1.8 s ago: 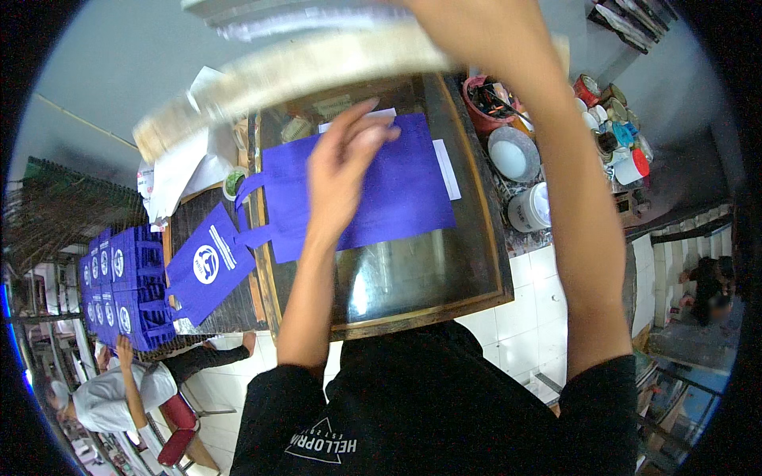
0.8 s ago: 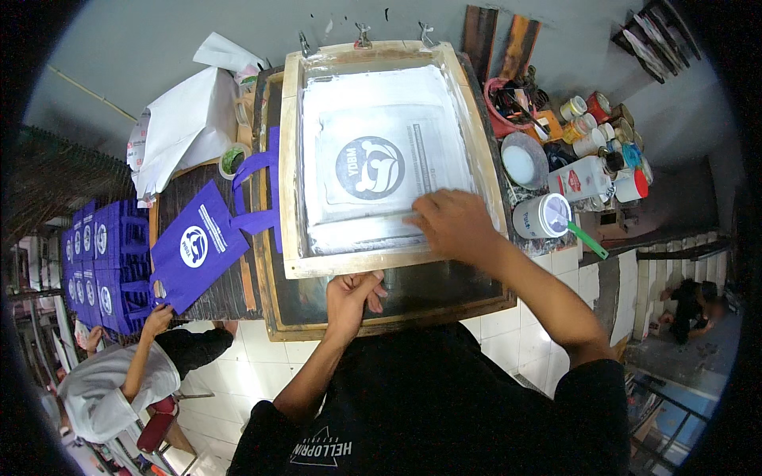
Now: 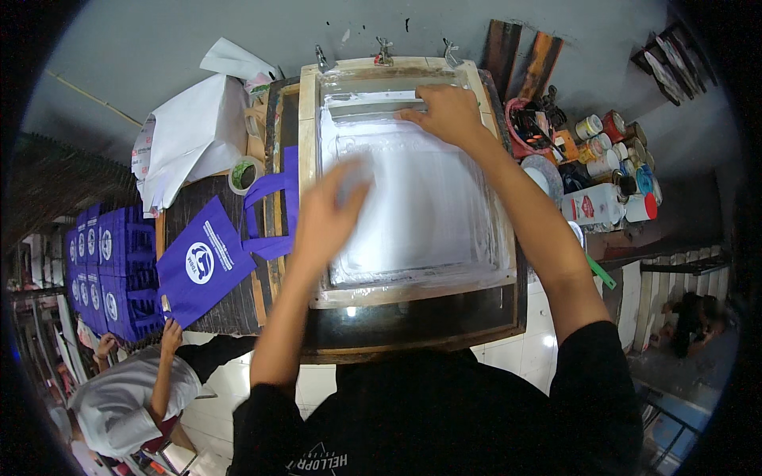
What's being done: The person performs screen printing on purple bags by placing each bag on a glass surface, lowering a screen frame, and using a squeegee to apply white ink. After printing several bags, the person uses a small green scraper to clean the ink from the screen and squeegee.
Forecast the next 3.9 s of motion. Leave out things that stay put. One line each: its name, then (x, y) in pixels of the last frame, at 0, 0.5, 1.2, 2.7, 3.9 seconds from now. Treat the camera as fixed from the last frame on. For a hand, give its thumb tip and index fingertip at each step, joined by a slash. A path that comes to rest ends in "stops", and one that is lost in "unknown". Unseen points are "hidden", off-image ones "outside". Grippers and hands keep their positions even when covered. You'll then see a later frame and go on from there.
wooden screen printing frame: (405, 184) (405, 184) (405, 184) (405, 184) (401, 99)
purple tote bag: (283, 200) (283, 200) (283, 200) (283, 200) (380, 168)
metal squeegee with red blade: (391, 108) (391, 153) (403, 269) (462, 152) outside
left hand: (366, 185)/(361, 164) (362, 160)/(352, 148) (374, 283)/(368, 268) (349, 297)/(291, 269) (341, 237)/(340, 220)
right hand: (400, 116)/(425, 105) (408, 162)/(432, 146) (423, 275)/(451, 260) (501, 146)/(477, 148) unknown

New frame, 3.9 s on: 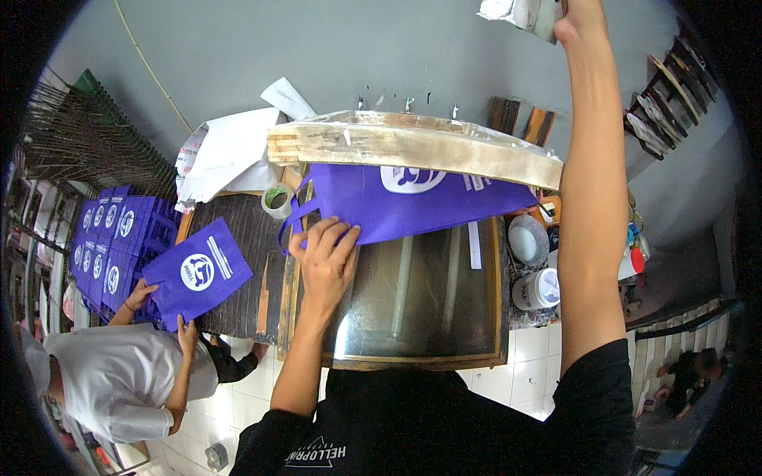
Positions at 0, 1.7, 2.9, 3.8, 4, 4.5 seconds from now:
wooden screen printing frame: (414, 145) (438, 165) (440, 221) stops
purple tote bag: (393, 200) (203, 269) hidden hidden hidden hidden
metal squeegee with red blade: (524, 14) (566, 23) (547, 240) (538, 237) (551, 241) (561, 248)
small green scraper: (572, 304) (572, 304) (572, 304) (582, 292) (605, 301) (631, 258)
left hand: (354, 246)/(357, 229) (358, 235)/(370, 215) (506, 254)/(523, 210) (529, 252)/(527, 245) (541, 252)/(539, 245) (551, 256)/(550, 248)
right hand: outside outside/(569, 2) (541, 223)/(558, 215) (591, 302)/(592, 296) (613, 321)/(616, 312) (636, 287)/(637, 286)

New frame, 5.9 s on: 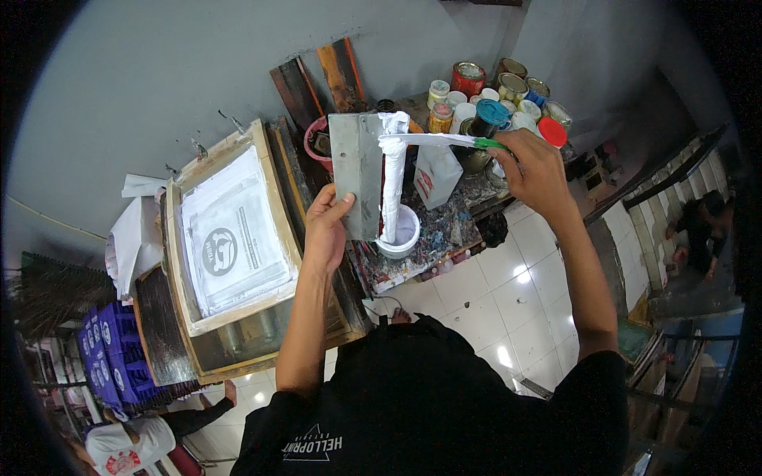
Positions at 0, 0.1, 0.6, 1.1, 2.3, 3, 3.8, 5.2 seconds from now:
metal squeegee with red blade: (368, 176) (367, 177) (369, 172) (368, 164) (306, 224) (261, 246) (163, 273) (162, 303)
small green scraper: (446, 140) (444, 141) (436, 163) (430, 186) (445, 218) (307, 185) (235, 250) (232, 216)
left hand: (352, 195)/(353, 185) (352, 195)/(354, 185) (351, 191)/(353, 181) (353, 184)/(355, 175) (311, 232)/(307, 221) (262, 245)/(247, 229) (164, 275)/(154, 262) (162, 298)/(155, 287)
right hand: (496, 151)/(500, 141) (495, 152)/(498, 142) (482, 168)/(485, 160) (471, 186)/(473, 177) (474, 236)/(480, 230) (339, 230)/(340, 209) (253, 274)/(248, 262) (247, 219)/(259, 225)

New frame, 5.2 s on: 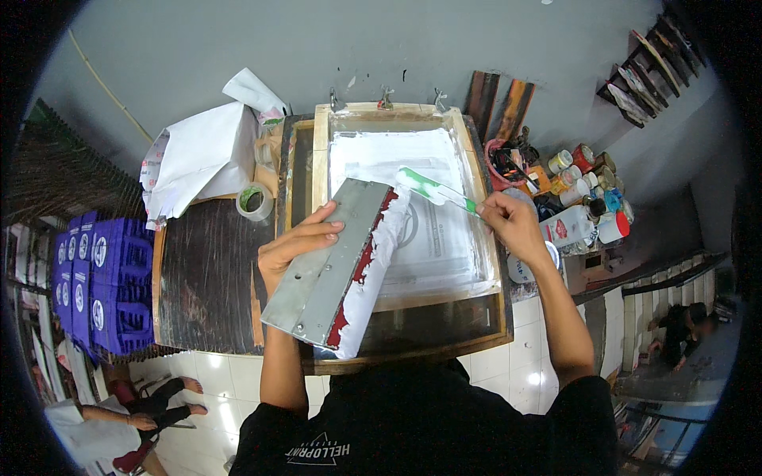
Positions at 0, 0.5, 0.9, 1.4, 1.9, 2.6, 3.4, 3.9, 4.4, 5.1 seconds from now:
metal squeegee with red blade: (339, 264) (340, 268) (343, 269) (344, 266) (357, 230) (371, 203) (359, 197) (508, 218) (556, 237) (559, 208)
small green scraper: (441, 193) (439, 197) (444, 197) (439, 198) (440, 215) (470, 242) (566, 284) (566, 273) (572, 279) (587, 276)
left hand: (339, 257)/(335, 237) (345, 263)/(340, 244) (348, 262)/(343, 244) (349, 257)/(346, 239) (354, 225)/(355, 207) (359, 200)/(366, 184) (357, 214)/(342, 194) (500, 217)/(493, 206) (550, 223)/(551, 225) (554, 196)/(554, 193)
right hand: (481, 208)/(486, 218) (478, 206)/(484, 215) (483, 207)/(487, 216) (480, 207)/(486, 216) (478, 218)/(486, 225) (510, 247)/(513, 257) (573, 299)/(575, 295) (574, 297)/(577, 293) (569, 298)/(577, 292) (586, 311)/(588, 309)

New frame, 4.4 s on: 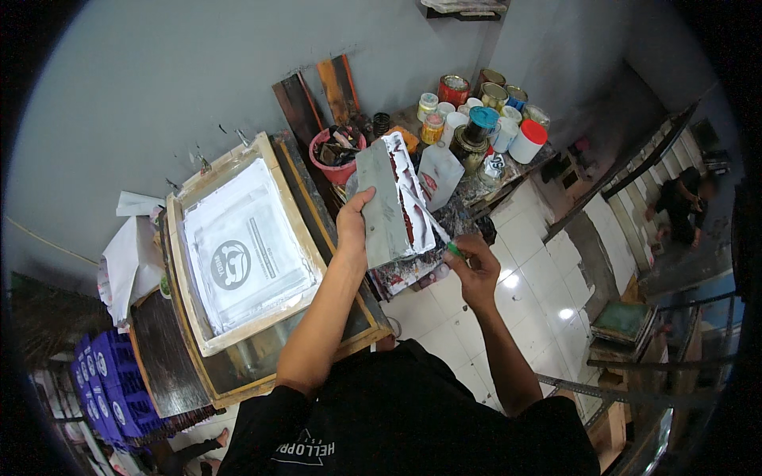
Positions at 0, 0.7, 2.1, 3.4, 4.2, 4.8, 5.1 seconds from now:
metal squeegee with red blade: (394, 200) (371, 170) (347, 168) (366, 192) (371, 198) (310, 219) (337, 252)
small green scraper: (443, 236) (473, 220) (447, 223) (408, 190) (443, 182) (450, 246) (455, 244)
left hand: (372, 192)/(385, 190) (350, 165)/(361, 158) (338, 189)/(337, 176) (371, 217)/(367, 208) (354, 222)/(350, 207) (304, 232)/(297, 216) (332, 251)/(330, 234)
right hand: (449, 258)/(456, 248) (492, 262)/(494, 258) (476, 257)/(477, 261) (441, 234)/(438, 241) (491, 229)/(490, 236) (467, 261)/(469, 251) (473, 259)/(474, 252)

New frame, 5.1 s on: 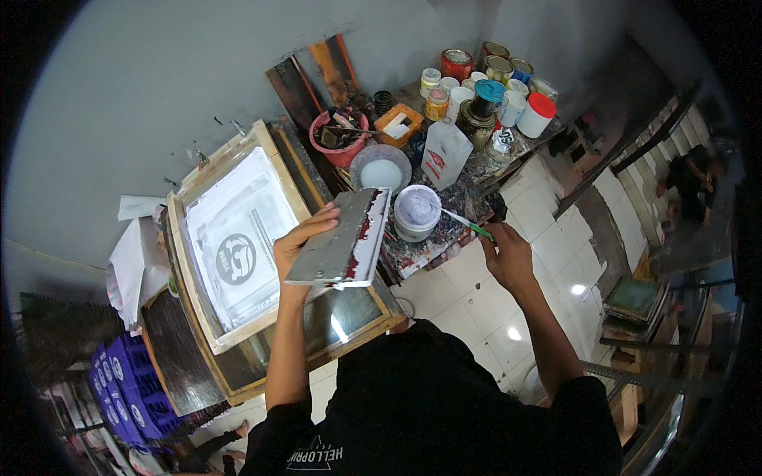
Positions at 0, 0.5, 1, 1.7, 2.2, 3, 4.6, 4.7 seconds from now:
metal squeegee with red blade: (342, 238) (368, 237) (371, 222) (332, 154) (366, 168) (274, 159) (145, 320) (145, 322)
small green scraper: (466, 223) (451, 204) (438, 219) (462, 182) (440, 192) (402, 189) (285, 172) (286, 171)
left hand: (337, 238)/(333, 220) (361, 238)/(360, 221) (366, 221)/(365, 202) (332, 181)/(331, 169) (324, 167)/(341, 154) (278, 189)/(274, 173) (138, 340)/(136, 325) (138, 341)/(136, 327)
right hand: (485, 238)/(487, 231) (480, 232)/(479, 234) (471, 238)/(472, 247) (489, 225)/(485, 218) (435, 208)/(442, 191) (450, 211)/(450, 215) (305, 197)/(311, 180) (304, 197)/(311, 180)

